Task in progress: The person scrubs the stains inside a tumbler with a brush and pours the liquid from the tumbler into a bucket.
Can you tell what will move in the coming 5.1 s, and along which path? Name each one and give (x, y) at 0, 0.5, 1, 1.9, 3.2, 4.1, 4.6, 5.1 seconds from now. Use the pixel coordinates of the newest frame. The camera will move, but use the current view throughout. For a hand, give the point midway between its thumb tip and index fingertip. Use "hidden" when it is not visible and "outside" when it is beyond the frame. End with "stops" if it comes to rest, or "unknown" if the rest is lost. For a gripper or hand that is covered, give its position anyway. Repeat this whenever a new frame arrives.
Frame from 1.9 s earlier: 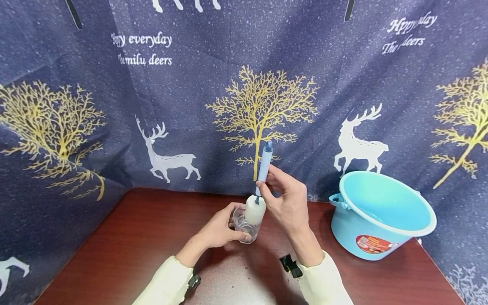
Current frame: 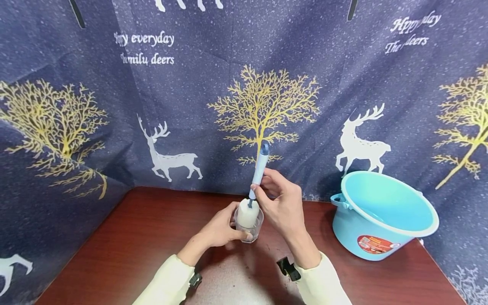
right hand: (253, 179) (251, 180) (254, 177) (261, 173) (257, 177) stops

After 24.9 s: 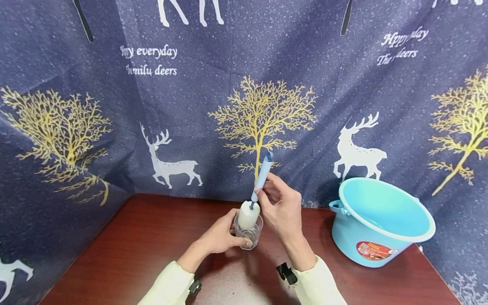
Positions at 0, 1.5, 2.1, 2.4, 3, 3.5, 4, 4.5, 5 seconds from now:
blue-handled sponge brush: (258, 190) (253, 197) (252, 200) (253, 201) (252, 203) (252, 201) (252, 198) (255, 196) (258, 192)
right hand: (256, 182) (251, 193) (251, 198) (252, 200) (251, 203) (249, 201) (249, 195) (252, 192) (255, 188)

